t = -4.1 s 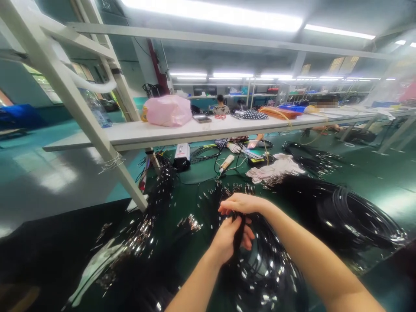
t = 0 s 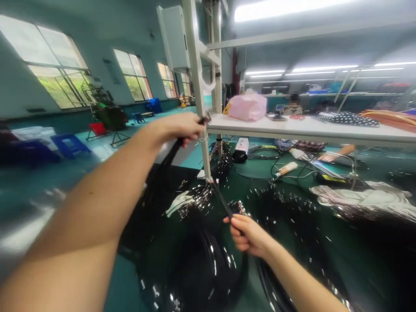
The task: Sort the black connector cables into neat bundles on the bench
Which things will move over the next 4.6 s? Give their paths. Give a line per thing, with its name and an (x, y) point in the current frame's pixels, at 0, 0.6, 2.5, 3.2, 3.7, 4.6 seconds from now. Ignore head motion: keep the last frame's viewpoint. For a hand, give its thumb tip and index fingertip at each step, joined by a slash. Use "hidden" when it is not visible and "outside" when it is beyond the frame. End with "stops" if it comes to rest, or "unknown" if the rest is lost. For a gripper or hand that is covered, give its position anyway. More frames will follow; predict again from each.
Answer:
bundle of black connector cables: (146, 195) (207, 246) hidden hidden hidden hidden
bundle of black connector cables: hidden hidden (281, 256) (299, 257) (298, 259) (296, 255)
left hand: (203, 130)/(201, 131) (247, 211)/(246, 208) (295, 222)/(297, 228) (318, 244)/(327, 265) (312, 245)/(320, 267) (310, 236)/(311, 247)
right hand: (231, 219)/(227, 222) (215, 248)/(213, 237) (284, 298)/(277, 272) (312, 226)/(297, 226) (309, 225)/(304, 222) (303, 217)/(292, 205)

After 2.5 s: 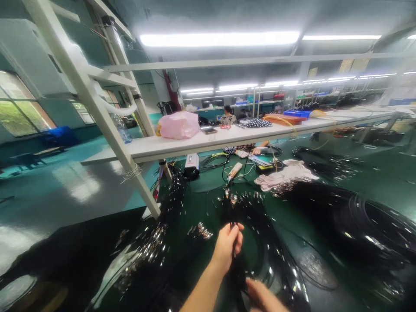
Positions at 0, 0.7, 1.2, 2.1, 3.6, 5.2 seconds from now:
bundle of black connector cables: (237, 264) (240, 265) (240, 266) (238, 263) (230, 259) outside
left hand: (238, 224)/(242, 228) (250, 242)/(263, 254) (248, 244)/(259, 260) (245, 236)/(249, 244) (198, 212)/(205, 214) (202, 230)/(209, 236)
right hand: (249, 307)/(240, 282) (241, 228)/(235, 232) (240, 227)/(238, 224) (234, 222)/(227, 213) (250, 303)/(255, 304) (292, 270)/(290, 273)

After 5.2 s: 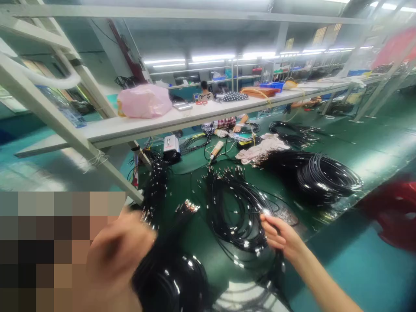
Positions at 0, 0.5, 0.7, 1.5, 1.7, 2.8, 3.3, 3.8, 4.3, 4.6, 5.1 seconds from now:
bundle of black connector cables: (270, 277) (262, 269) (269, 268) (287, 227) (290, 225) (182, 183) (195, 190) (199, 192) (205, 196) (206, 196) (216, 191)
left hand: (180, 196)/(189, 201) (238, 201)/(238, 204) (235, 215)/(236, 218) (247, 253)/(244, 247) (244, 214)/(244, 221) (190, 161)/(193, 161) (200, 180)/(201, 182) (204, 184)/(205, 188) (214, 194)/(217, 195) (212, 176)/(216, 179) (225, 176)/(228, 179)
right hand: (264, 216)/(262, 218) (272, 222)/(266, 221) (284, 227)/(281, 224) (292, 176)/(283, 173) (286, 176)/(274, 174) unknown

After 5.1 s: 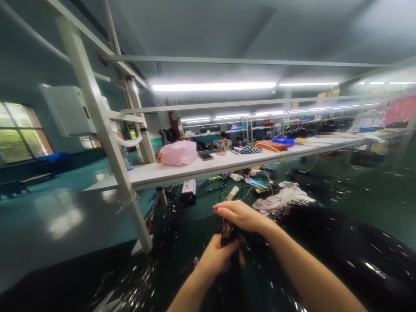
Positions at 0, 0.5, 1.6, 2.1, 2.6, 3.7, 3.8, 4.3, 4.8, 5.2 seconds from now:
bundle of black connector cables: (231, 256) (193, 233) outside hidden hidden hidden hidden hidden hidden hidden
bundle of black connector cables: hidden hidden hidden hidden (246, 296) outside outside outside (241, 311) (241, 311)
left hand: (241, 238)/(243, 241) (206, 199)/(204, 208) (198, 265)/(197, 267) (209, 281)/(209, 260) (237, 296)/(238, 279) (245, 261)/(243, 262) (247, 272)/(244, 272) (241, 274)/(241, 281) (249, 287)/(260, 296) (248, 286)/(261, 294)
right hand: (219, 209)/(213, 208) (223, 227)/(227, 202) outside outside (252, 297)/(254, 294) outside (257, 295)/(249, 281) (245, 249)/(238, 245) (241, 251)/(237, 251) (238, 253)/(237, 253)

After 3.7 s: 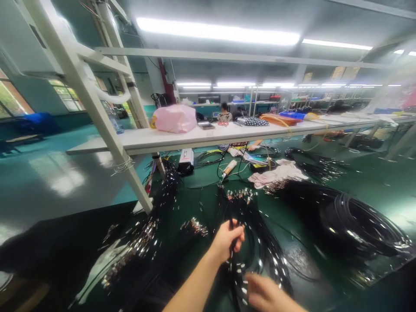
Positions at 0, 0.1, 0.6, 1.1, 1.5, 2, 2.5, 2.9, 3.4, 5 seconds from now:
bundle of black connector cables: (235, 264) (233, 264) (232, 265) (240, 265) (239, 265) (238, 265) (240, 259) (266, 239) (243, 245) (205, 311)
left hand: (243, 225)/(241, 226) (246, 235)/(242, 234) (240, 236)/(239, 241) (248, 247)/(256, 253) (247, 247)/(258, 252) (243, 239)/(257, 249) (233, 229)/(244, 235) (217, 205)/(211, 204) (234, 185)/(235, 195) (98, 250)/(91, 263)
right hand: (250, 277)/(243, 263) (253, 252)/(246, 240) (247, 217)/(239, 212) (244, 219)/(238, 218) (240, 219)/(238, 219) (232, 224)/(240, 227) (238, 215)/(244, 218) (285, 183)/(286, 184) (262, 196)/(259, 190) (259, 223)/(263, 219)

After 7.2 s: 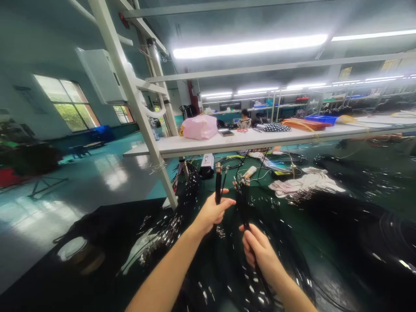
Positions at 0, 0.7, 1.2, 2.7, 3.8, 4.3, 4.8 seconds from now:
bundle of black connector cables: (242, 225) (222, 218) (226, 209) (213, 211) (184, 279) hidden hidden
bundle of black connector cables: hidden hidden hidden hidden hidden (248, 272) (266, 287)
left hand: (234, 200)/(230, 191) (217, 183)/(215, 185) unknown
right hand: (243, 230)/(242, 232) (233, 238)/(229, 232) (235, 236)/(235, 245) (229, 216)/(228, 211) (241, 294)/(248, 263) (258, 264)/(255, 257) outside

